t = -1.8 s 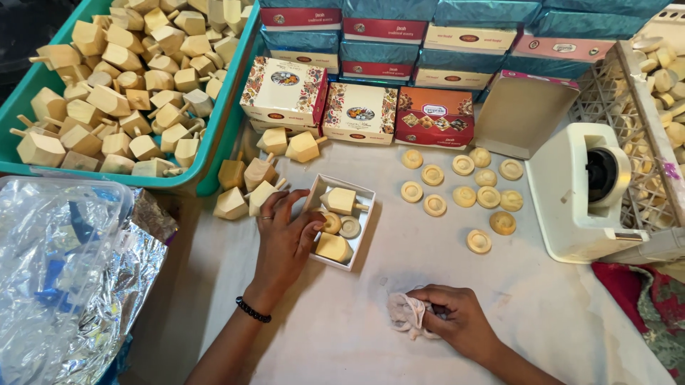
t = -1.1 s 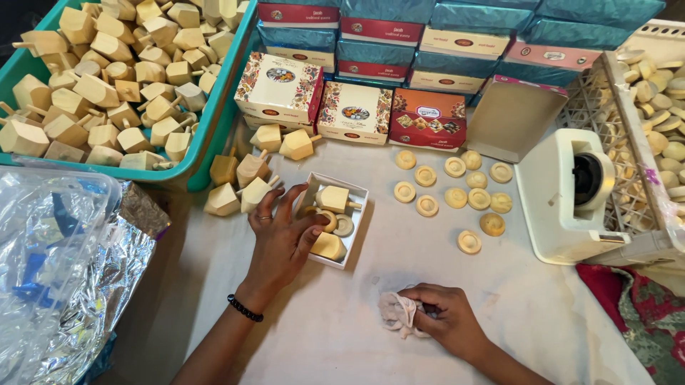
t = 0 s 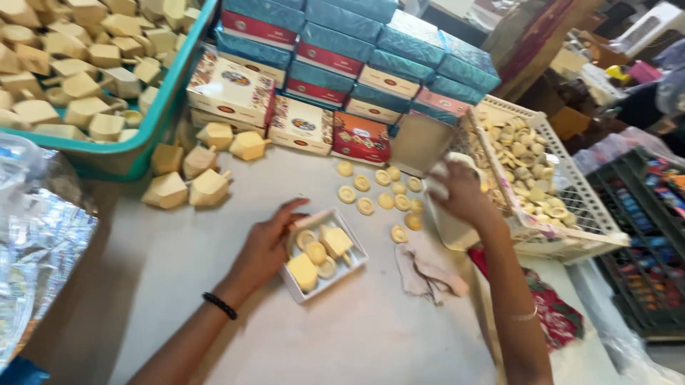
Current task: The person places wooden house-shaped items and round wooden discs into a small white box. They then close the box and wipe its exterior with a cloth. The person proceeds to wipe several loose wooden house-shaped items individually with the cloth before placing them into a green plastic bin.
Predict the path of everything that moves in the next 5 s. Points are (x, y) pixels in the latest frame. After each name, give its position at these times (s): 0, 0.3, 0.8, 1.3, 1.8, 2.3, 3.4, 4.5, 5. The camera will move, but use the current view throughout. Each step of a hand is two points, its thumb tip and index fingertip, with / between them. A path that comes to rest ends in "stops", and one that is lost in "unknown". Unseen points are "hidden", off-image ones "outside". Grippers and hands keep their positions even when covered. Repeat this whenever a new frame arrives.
small white box base: (322, 256) (328, 255) (332, 257) (318, 274) (324, 271) (334, 256) (330, 261) (334, 258) (332, 247)
white and pink printed box lid: (420, 143) (421, 144) (399, 186) (339, 230) (340, 237) (333, 250) (330, 256) (333, 254) (330, 242)
pale pink cloth: (428, 274) (428, 274) (428, 274) (428, 274) (428, 274) (428, 274) (428, 274) (427, 270) (363, 227)
left hand: (290, 228)/(302, 198) (300, 221)/(306, 199) (305, 220)/(313, 206) (298, 216)/(303, 196) (294, 210)/(311, 212) (294, 208)/(311, 211) (295, 225)/(312, 213) (299, 233)/(321, 214) unknown
right hand: (432, 196)/(426, 174) (440, 145)/(438, 124) (436, 166)/(426, 152) (342, 254)/(333, 234) (352, 208)/(348, 192) (355, 217)/(345, 199) (346, 223)/(337, 202) (425, 263)/(422, 252) (329, 287)/(326, 233)

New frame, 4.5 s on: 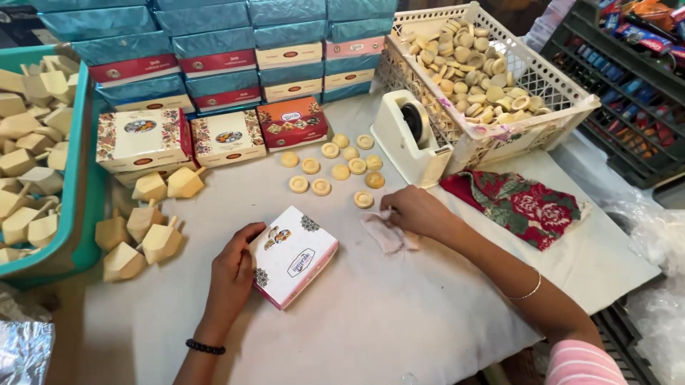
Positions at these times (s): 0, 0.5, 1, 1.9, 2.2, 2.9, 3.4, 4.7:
small white box base: (291, 261) (279, 254) (277, 257) (281, 260) (273, 256) (275, 260) (274, 258) (275, 253)
white and pink printed box lid: (291, 256) (279, 249) (276, 251) (280, 256) (272, 253) (274, 257) (273, 255) (273, 250)
pale pink cloth: (387, 231) (291, 227) (282, 232) (253, 287) (242, 272) (262, 229) (322, 255) (288, 252)
right hand: (389, 222)/(384, 211) (293, 293)/(268, 243) (290, 295)/(268, 250) (301, 322)/(251, 280) (288, 310)/(239, 261) (299, 278)/(290, 206) (367, 270)/(342, 241) (321, 270)/(305, 274)

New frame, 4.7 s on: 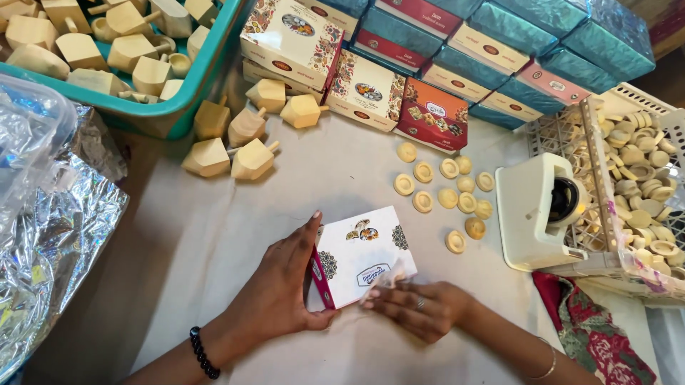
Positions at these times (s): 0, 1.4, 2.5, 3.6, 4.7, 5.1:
small white box base: (362, 261) (362, 265) (378, 262) (371, 249) (402, 99) (392, 85)
white and pink printed box lid: (362, 257) (362, 261) (378, 256) (370, 243) (401, 88) (391, 75)
pale pink cloth: (390, 281) (335, 228) (390, 283) (417, 231) (423, 228) (419, 235)
left hand: (333, 316)/(315, 212) (336, 313)/(313, 216) (348, 323)/(340, 234) (316, 262)/(335, 240) (401, 128)/(402, 124) (409, 87)/(409, 85)
right hand: (393, 306)/(375, 300) (339, 221)/(327, 217) (393, 314)/(382, 306) (419, 230)/(414, 218) (428, 226)/(422, 214) (425, 229)/(417, 219)

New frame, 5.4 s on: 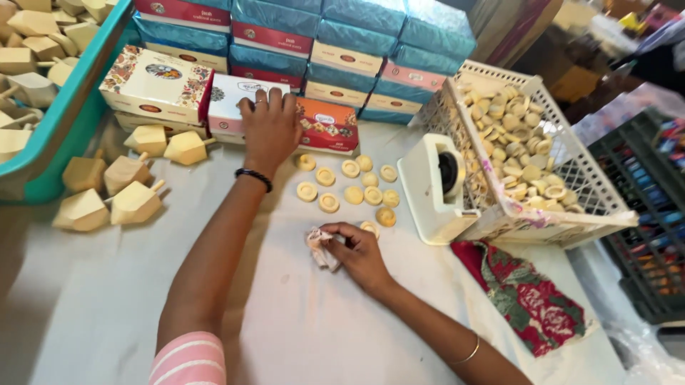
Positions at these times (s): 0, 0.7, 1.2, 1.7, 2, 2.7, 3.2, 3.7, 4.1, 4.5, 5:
small white box base: (246, 113) (243, 99) (243, 110) stops
white and pink printed box lid: (246, 106) (243, 91) (243, 103) stops
pale pink cloth: (322, 248) (326, 254) (323, 259) (321, 253) (319, 256) (320, 262) (312, 265) (306, 271) (301, 271) stops
wooden house-shaped piece with peg: hidden hidden hidden hidden hidden hidden hidden hidden (6, 62) (7, 12) (117, 165)
wooden house-shaped piece with peg: hidden hidden hidden hidden hidden hidden hidden hidden outside (4, 57) (25, 72)
left hand: (290, 117)/(281, 104) (296, 112)/(290, 96) (326, 150)/(331, 126) (328, 155)/(362, 155) (329, 156)/(360, 155) (345, 162)/(362, 160) outside (72, 92)/(29, 69) (57, 78)/(1, 64) outside/(3, 16) outside/(27, 51)
right hand: (325, 243)/(319, 234) (328, 247)/(322, 241) (326, 254)/(320, 245) (326, 249)/(318, 239) (325, 252)/(318, 240) (331, 260)/(323, 250) (322, 265)/(312, 254) (315, 275)/(304, 262) (313, 274)/(302, 260) stops

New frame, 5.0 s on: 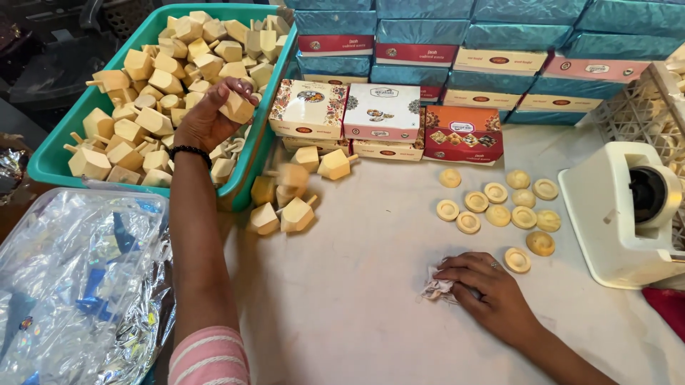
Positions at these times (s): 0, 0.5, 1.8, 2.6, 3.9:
pale pink cloth: (439, 284) (436, 282) (449, 287) (420, 260) (433, 245)
wooden house-shaped piece with peg: (291, 176) (355, 203) outside stops
wooden house-shaped piece with peg: (237, 106) (234, 98) (423, 244) (413, 255) (431, 264)
left hand: (221, 87)/(238, 90) (213, 71)/(239, 83) (429, 275)/(432, 233) (421, 262)/(422, 210) (442, 284)/(420, 261)
right hand: (452, 288)/(441, 275) (452, 287)/(439, 274) (464, 290)/(449, 278) (430, 264)/(422, 232) (442, 248)/(431, 239)

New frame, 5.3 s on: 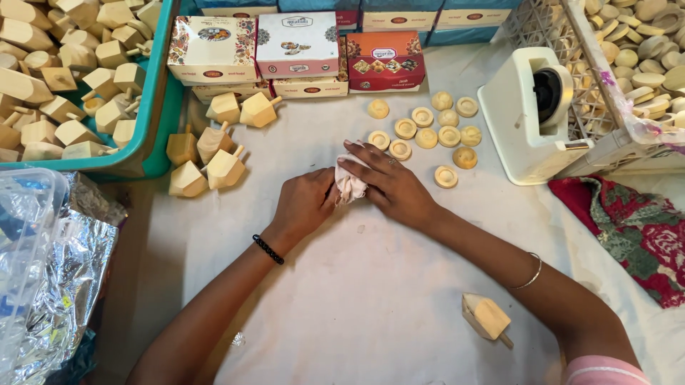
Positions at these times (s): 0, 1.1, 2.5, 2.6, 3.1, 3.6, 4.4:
pale pink cloth: (350, 180) (368, 178) (352, 187) (352, 185) (349, 189) (352, 185) (357, 178)
wooden house-shaped piece with peg: (341, 188) (352, 172) (346, 187) (346, 187) (344, 189) (348, 191) (350, 181)
right hand: (369, 189)/(340, 161) (376, 185)/(359, 159) (358, 191)/(345, 170) (359, 190)/(346, 170) (356, 193)/(339, 170) (368, 187)/(346, 171) (371, 182)/(352, 164)

